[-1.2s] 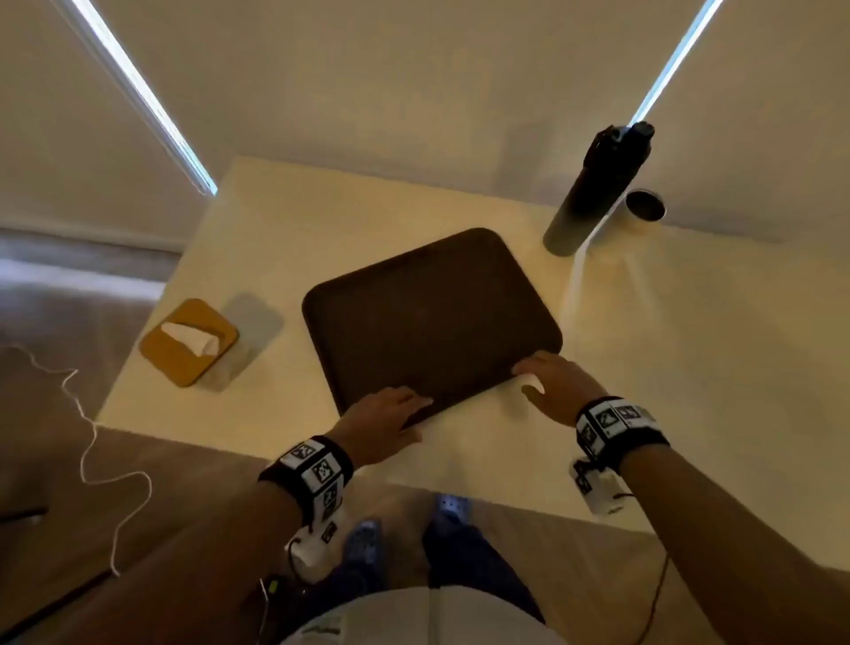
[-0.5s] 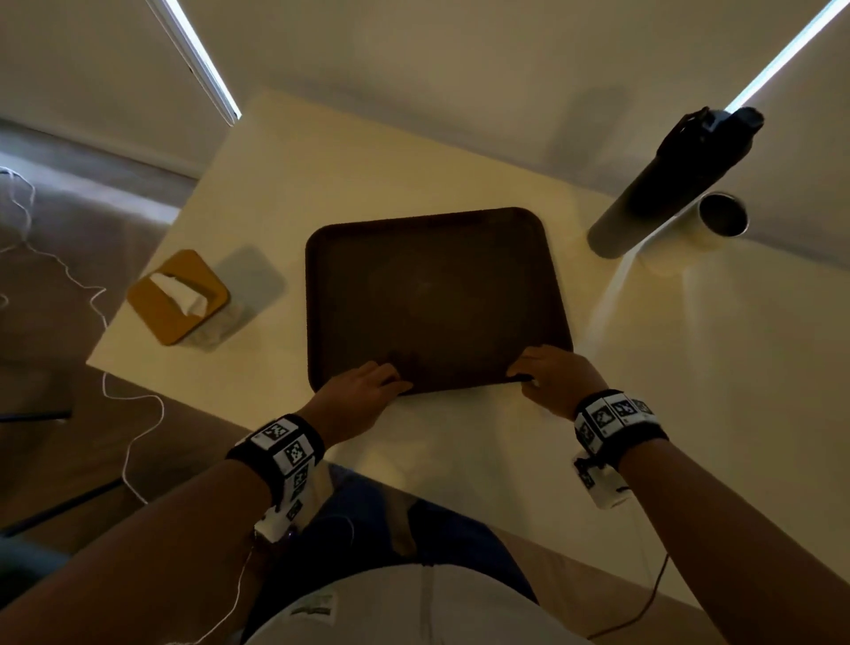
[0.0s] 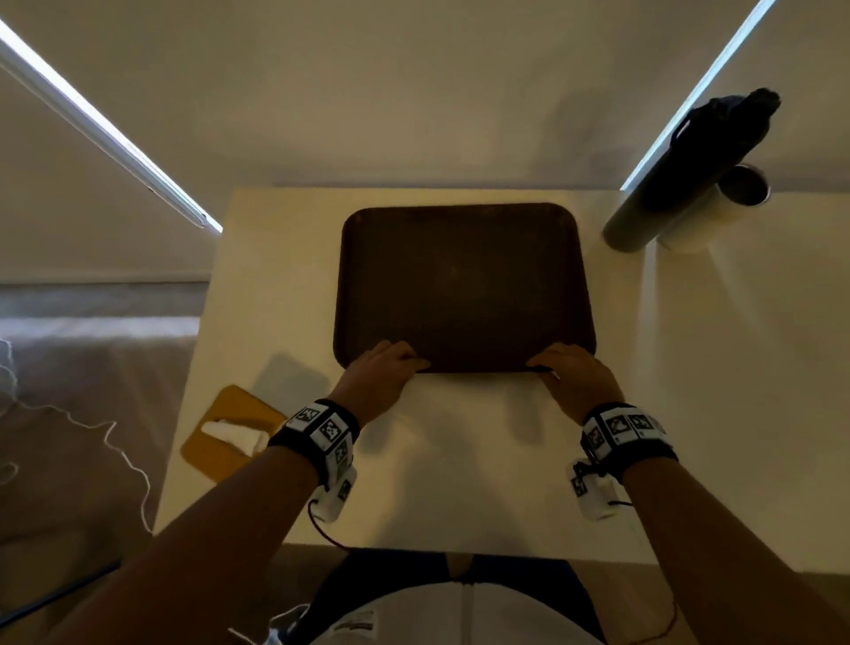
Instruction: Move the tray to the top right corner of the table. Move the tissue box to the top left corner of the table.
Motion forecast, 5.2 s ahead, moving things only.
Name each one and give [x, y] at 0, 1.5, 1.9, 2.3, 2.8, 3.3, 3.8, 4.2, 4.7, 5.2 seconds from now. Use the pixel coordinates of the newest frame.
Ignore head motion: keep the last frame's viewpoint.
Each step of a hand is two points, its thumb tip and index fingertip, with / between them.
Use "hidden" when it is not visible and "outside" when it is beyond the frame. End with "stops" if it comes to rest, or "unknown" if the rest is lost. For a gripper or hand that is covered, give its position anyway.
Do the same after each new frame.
dark brown tray: [462, 286] [465, 274] [475, 274] stops
tissue box with orange wooden lid: [236, 435] [236, 435] [236, 435] [236, 435] [233, 436] [243, 259] [263, 216] [259, 214] [260, 212] [264, 203]
left hand: [406, 376]/[428, 360] [420, 369]/[421, 342] [261, 433]/[240, 372] [201, 499]/[179, 423] [204, 476]/[203, 414] [219, 296]/[217, 248] [241, 245]/[238, 209] [214, 216]/[219, 192] [224, 200]/[241, 202] [227, 209]/[239, 208]
right hand: [543, 373]/[532, 366] [526, 375]/[518, 347] [346, 436]/[330, 382] [266, 486]/[278, 392] [258, 471]/[281, 405] [266, 298]/[285, 246] [284, 245]/[301, 205] [300, 238]/[323, 210] [274, 234]/[291, 214] [291, 218]/[291, 197]

